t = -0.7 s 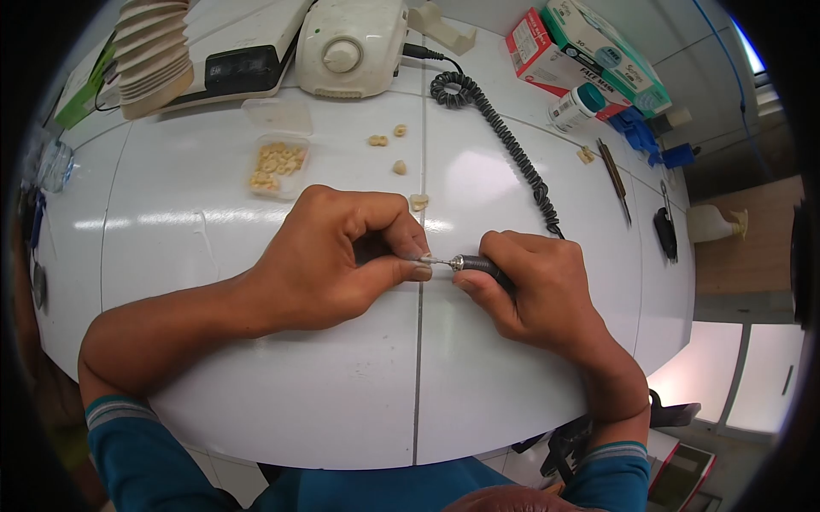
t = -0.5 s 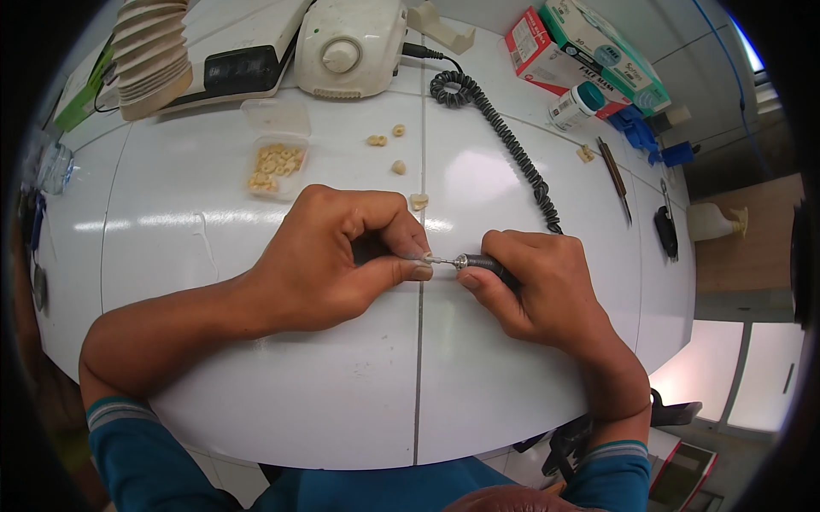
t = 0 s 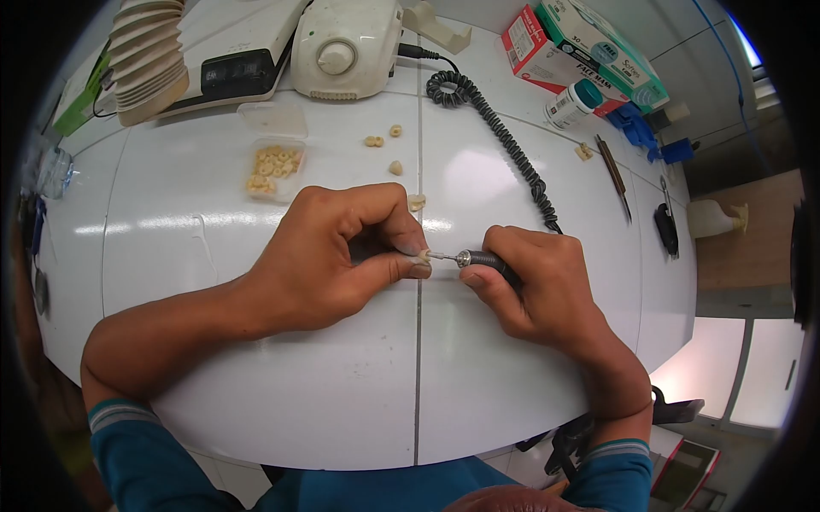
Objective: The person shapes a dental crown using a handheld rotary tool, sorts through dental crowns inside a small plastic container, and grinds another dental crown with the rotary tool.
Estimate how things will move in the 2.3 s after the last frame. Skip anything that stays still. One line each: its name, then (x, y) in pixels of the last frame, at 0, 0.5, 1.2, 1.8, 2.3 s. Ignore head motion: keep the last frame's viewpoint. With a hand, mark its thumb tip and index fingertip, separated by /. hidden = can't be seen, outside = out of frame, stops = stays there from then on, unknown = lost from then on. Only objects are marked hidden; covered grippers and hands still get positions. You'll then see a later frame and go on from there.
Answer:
left hand: (407, 268)/(403, 257) (407, 266)/(420, 249) (410, 270)/(416, 256) stops

